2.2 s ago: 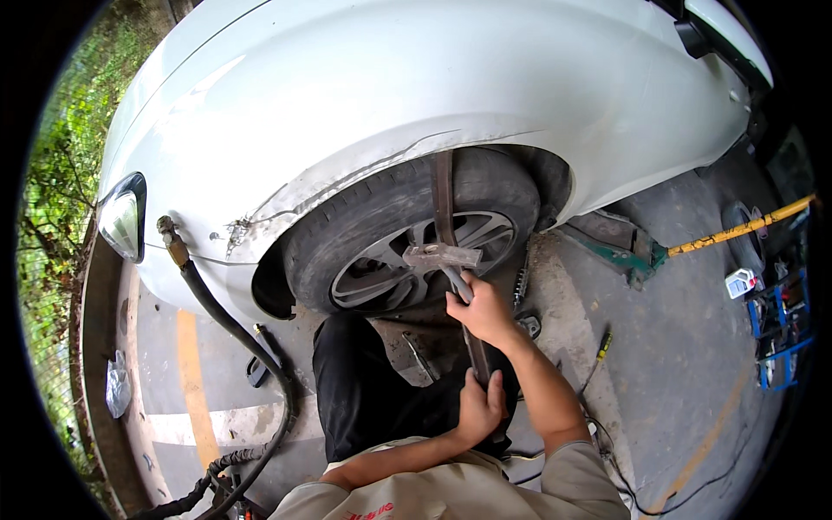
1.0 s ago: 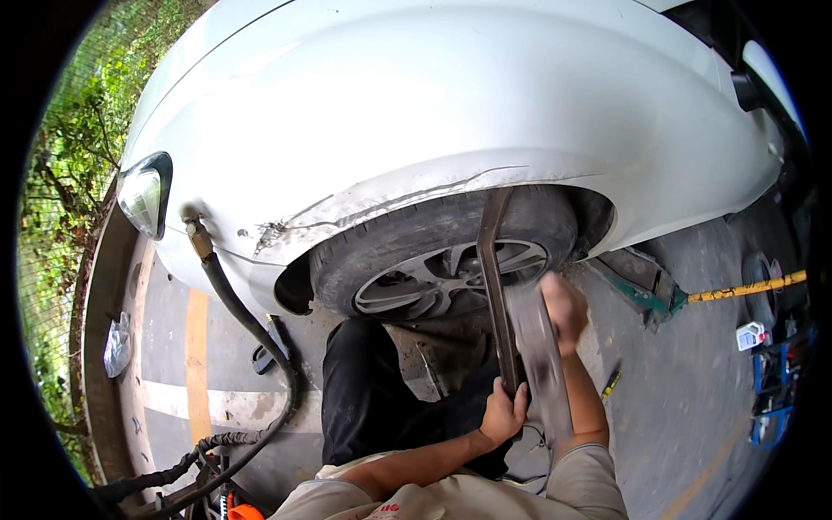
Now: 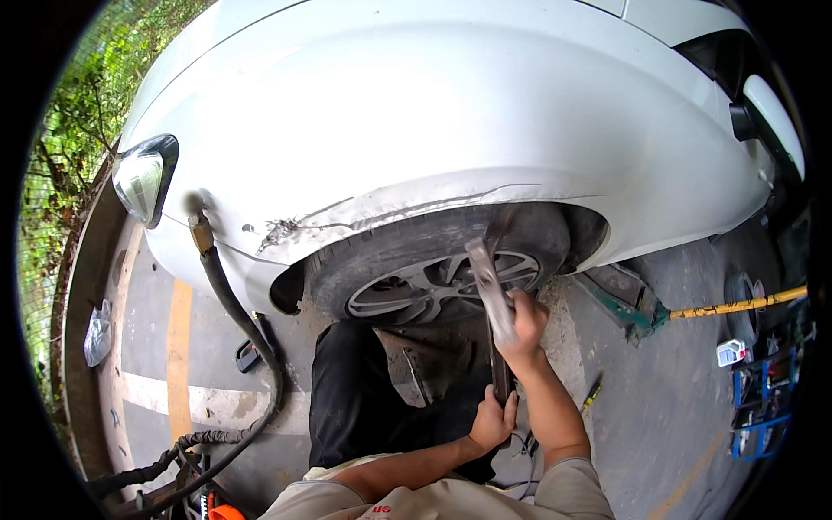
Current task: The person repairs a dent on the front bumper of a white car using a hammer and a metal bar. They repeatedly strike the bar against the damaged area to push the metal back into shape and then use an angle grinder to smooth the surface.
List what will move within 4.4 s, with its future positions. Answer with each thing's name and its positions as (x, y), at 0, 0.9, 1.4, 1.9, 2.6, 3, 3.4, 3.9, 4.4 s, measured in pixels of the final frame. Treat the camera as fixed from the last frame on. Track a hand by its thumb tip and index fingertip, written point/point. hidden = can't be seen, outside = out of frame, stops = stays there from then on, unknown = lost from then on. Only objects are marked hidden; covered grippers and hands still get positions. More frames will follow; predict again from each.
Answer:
metal hammer with black grip: (495, 294) (434, 331) (530, 250) (553, 247) (543, 262) (560, 252) (588, 240) (581, 262) (514, 251)
bent metal pry bar: (498, 344) (455, 254) (464, 292) (453, 294) (456, 297) (470, 300) (471, 297) (480, 302) (488, 311)
left hand: (517, 393)/(505, 393) (504, 398)/(490, 380) (500, 394)/(492, 390) (495, 393)/(482, 380) (496, 398)/(487, 387) (502, 398)/(492, 388) (504, 397)/(494, 394) (508, 394)/(497, 392) (512, 395)/(501, 395)
right hand: (497, 295)/(507, 296) (469, 319)/(492, 300) (526, 258)/(529, 264) (540, 256)/(533, 261) (546, 262)/(545, 268) (554, 267)/(540, 272) (571, 256)/(551, 263) (551, 264)/(542, 270) (520, 264)/(526, 267)

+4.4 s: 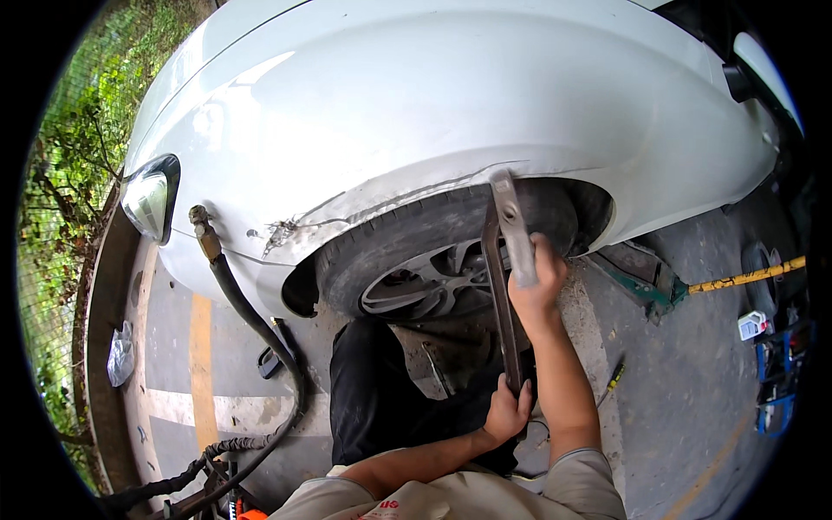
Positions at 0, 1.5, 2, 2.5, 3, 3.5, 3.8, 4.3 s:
metal hammer with black grip: (516, 234) (573, 298) (610, 246) (608, 249) (549, 256) (365, 325) (446, 364) hidden
bent metal pry bar: (501, 299) (423, 381) (428, 380) (428, 377) (424, 377) (431, 408) (421, 358) hidden
left hand: (530, 382)/(519, 383) (449, 423)/(438, 428) (454, 428)/(450, 433) (452, 429)/(449, 433) (445, 429)/(441, 432) (431, 439)/(425, 447) (422, 443)/(415, 444) (419, 234)/(429, 175)
right hand: (523, 247)/(529, 250) (577, 298)/(551, 316) (623, 224)/(614, 227) (609, 232)/(604, 235) (542, 247)/(530, 262) (374, 327)/(389, 324) (426, 377)/(441, 379) (444, 404)/(454, 391)

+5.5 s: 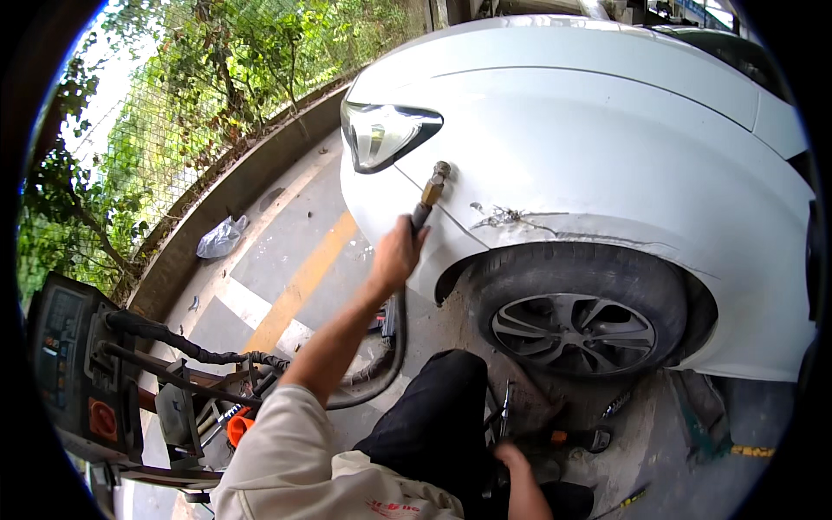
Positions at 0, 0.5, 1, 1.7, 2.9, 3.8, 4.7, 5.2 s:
black cable with brass clamp: (400, 305) (423, 317) (316, 327) (350, 301) stops
black and orange angle grinder: (576, 439) (576, 439) (576, 439) (576, 439) (576, 439) (585, 442) (548, 371) (493, 323)
left hand: (425, 227)/(408, 229) (440, 238)/(427, 235) (299, 264)/(290, 266) (432, 270)/(428, 224) (438, 242)/(443, 205) (449, 252)/(438, 211) (452, 457)/(499, 411) (417, 363)/(452, 318)
right hand: (484, 450)/(489, 449) (489, 449)/(490, 447) (486, 443)/(488, 442) (463, 421)/(469, 424) (431, 402)/(443, 404) (569, 426)/(574, 451) (553, 401)/(548, 363) (494, 353)/(525, 343)

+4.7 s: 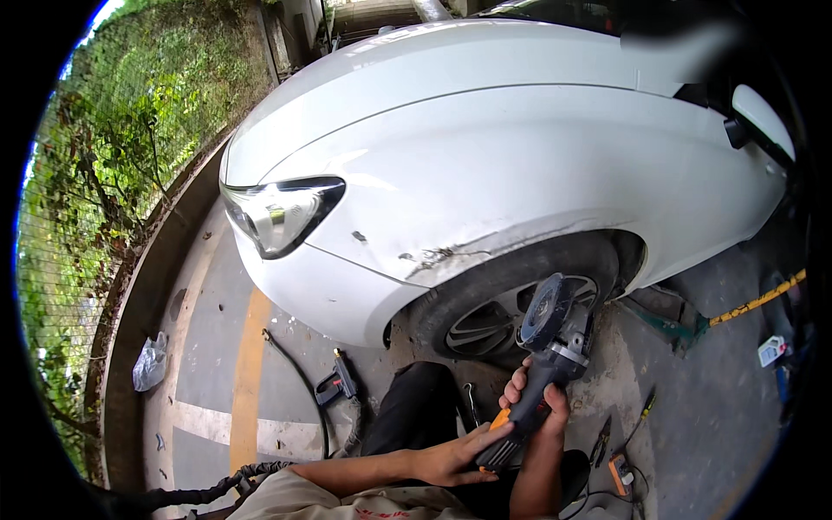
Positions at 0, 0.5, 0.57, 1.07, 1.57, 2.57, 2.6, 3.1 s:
black and orange angle grinder: (546, 377) (490, 368) (499, 369) (507, 374) (480, 353) (399, 345) (392, 340) (360, 309)
left hand: (493, 474)/(512, 420) (415, 417)/(432, 368) (395, 369)/(392, 302) (380, 311)/(386, 263) (430, 247)/(424, 176) (428, 447)/(431, 410) (424, 444)/(427, 410) (401, 427)/(402, 375)
right hand: (553, 390)/(529, 361) (485, 381)/(503, 357) (498, 375)/(514, 353) (504, 378)/(521, 353) (475, 359)/(485, 349) (388, 386)/(403, 360) (383, 385)/(398, 358) (345, 353)/(378, 323)

